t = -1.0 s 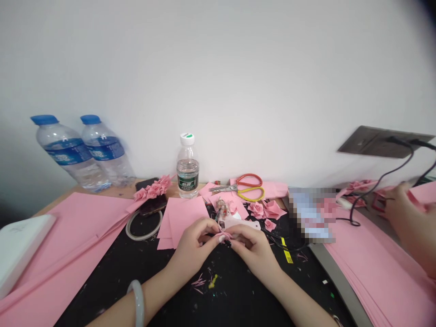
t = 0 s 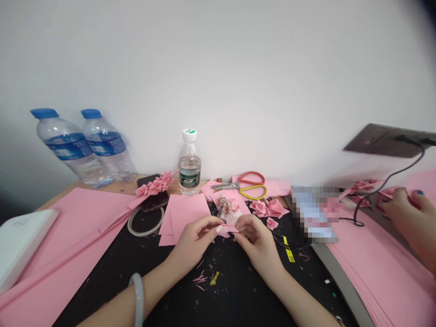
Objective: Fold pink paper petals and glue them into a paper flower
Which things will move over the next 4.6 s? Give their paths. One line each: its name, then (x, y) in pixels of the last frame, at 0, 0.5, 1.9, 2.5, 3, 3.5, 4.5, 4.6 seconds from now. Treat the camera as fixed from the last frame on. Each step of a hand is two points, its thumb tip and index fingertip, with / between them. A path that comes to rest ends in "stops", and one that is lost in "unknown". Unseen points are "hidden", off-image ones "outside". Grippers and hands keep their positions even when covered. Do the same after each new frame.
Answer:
folded pink paper flower: (227, 231) (226, 234) (226, 248) (227, 250) (227, 250) (225, 247) (226, 239) (226, 239)
left hand: (221, 226)/(225, 225) (220, 231)/(225, 228) (220, 253)/(215, 259) (221, 250)/(221, 261) (223, 250)/(220, 259) (222, 248)/(221, 261) (219, 246)/(223, 254) (219, 245)/(222, 255)
right hand: (234, 232)/(238, 230) (232, 236)/(229, 235) (235, 257)/(230, 254) (234, 255)/(232, 256) (232, 254)/(228, 254) (231, 256)/(227, 255) (232, 251)/(238, 255) (233, 251)/(236, 255)

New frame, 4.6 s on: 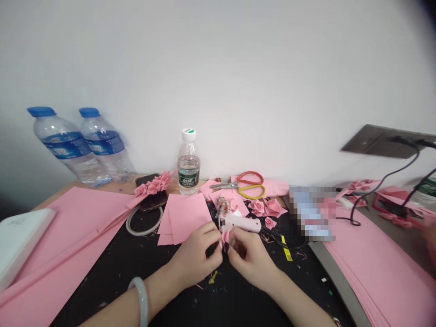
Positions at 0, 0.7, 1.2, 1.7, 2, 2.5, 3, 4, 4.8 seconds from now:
left hand: (218, 245)/(220, 254) (216, 244)/(218, 253) (217, 247)/(217, 253) (217, 246)/(217, 255) (223, 242)/(221, 253) (224, 238)/(223, 250) (225, 234)/(223, 245) (233, 245)/(229, 250) (235, 250)/(232, 247)
right hand: (231, 250)/(235, 254) (231, 250)/(230, 255) (232, 249)/(235, 255) (232, 248)/(236, 255) (229, 247)/(232, 255) (227, 240)/(230, 252) (230, 235)/(232, 246) (228, 242)/(228, 250) (224, 238)/(227, 253)

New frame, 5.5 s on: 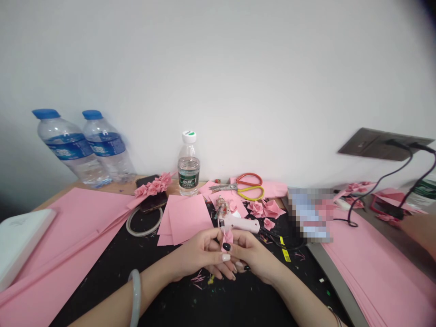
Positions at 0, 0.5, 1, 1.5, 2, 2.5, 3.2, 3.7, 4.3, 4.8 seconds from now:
folded pink paper flower: (228, 239) (225, 248) (227, 255) (227, 258) (226, 258) (225, 257) (224, 251) (224, 253) (224, 249) (224, 247)
left hand: (234, 254)/(234, 248) (235, 257)/(229, 262) (236, 261)/(229, 266) (235, 270)/(228, 276) (233, 264)/(228, 273) (233, 251)/(231, 268) (225, 234)/(225, 255) (227, 237)/(226, 256) (226, 236)/(229, 250) (224, 234)/(229, 247)
right hand: (225, 244)/(225, 253) (219, 259)/(223, 267) (235, 260)/(225, 263) (234, 267)/(230, 275) (232, 262)/(229, 271) (231, 245)/(229, 266) (227, 240)/(226, 258) (224, 240)/(222, 258) (226, 236)/(231, 254) (226, 235)/(226, 252)

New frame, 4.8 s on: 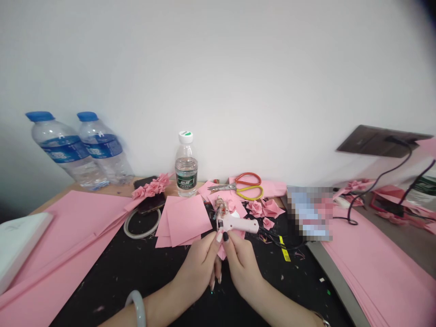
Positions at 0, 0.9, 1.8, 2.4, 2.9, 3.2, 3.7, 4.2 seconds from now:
folded pink paper flower: (222, 248) (221, 246) (221, 247) (221, 244) (225, 235) (224, 234) (225, 233) (223, 236)
left hand: (223, 235)/(227, 248) (223, 236)/(221, 255) (222, 236)/(217, 257) (223, 234)/(219, 252) (217, 235)/(223, 257) (217, 237)/(217, 251) (218, 235)/(219, 243) (222, 234)/(218, 246)
right hand: (224, 236)/(224, 253) (223, 237)/(221, 254) (225, 240)/(226, 253) (226, 241)/(226, 254) (232, 236)/(237, 250) (232, 237)/(235, 249) (231, 237)/(234, 248) (230, 240)/(235, 252)

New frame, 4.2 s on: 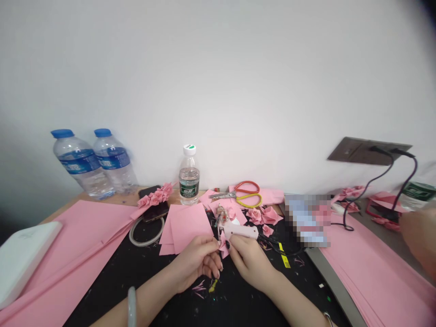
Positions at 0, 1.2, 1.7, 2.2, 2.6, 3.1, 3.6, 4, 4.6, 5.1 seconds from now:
left hand: (223, 240)/(220, 252) (218, 239)/(219, 248) (223, 235)/(223, 233) (224, 237)/(227, 233) (225, 243)/(224, 241) (221, 244)/(228, 243) (220, 243)/(227, 241) (223, 242)/(227, 239) (226, 241)/(228, 244) (227, 241)/(231, 237)
right hand: (231, 246)/(236, 258) (228, 235)/(228, 246) (227, 238)/(229, 246) (230, 242)/(229, 246) (230, 241)/(229, 246) (228, 241)/(228, 250) (231, 241)/(229, 250) (231, 240)/(230, 249) (234, 252)/(227, 244) (234, 250)/(225, 243)

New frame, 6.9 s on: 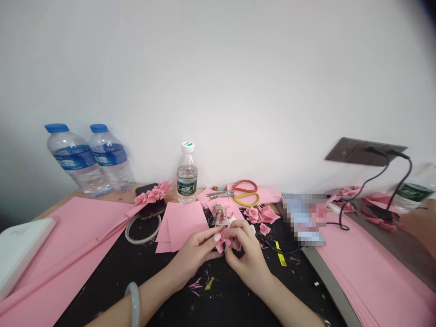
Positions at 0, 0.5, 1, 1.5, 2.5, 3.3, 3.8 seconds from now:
folded pink paper flower: (222, 241) (222, 244) (220, 246) (222, 243) (220, 242) (216, 252) (217, 253)
left hand: (221, 236)/(228, 228) (222, 235)/(224, 237) (221, 233)/(223, 246) (221, 234)/(224, 247) (219, 234)/(223, 235) (223, 235)/(222, 248) (222, 234)/(221, 254)
right hand: (230, 245)/(224, 242) (229, 247)/(223, 244) (230, 254)/(221, 243) (231, 248)/(225, 243) (232, 249)/(226, 244) (228, 258)/(220, 254) (227, 260)/(222, 257)

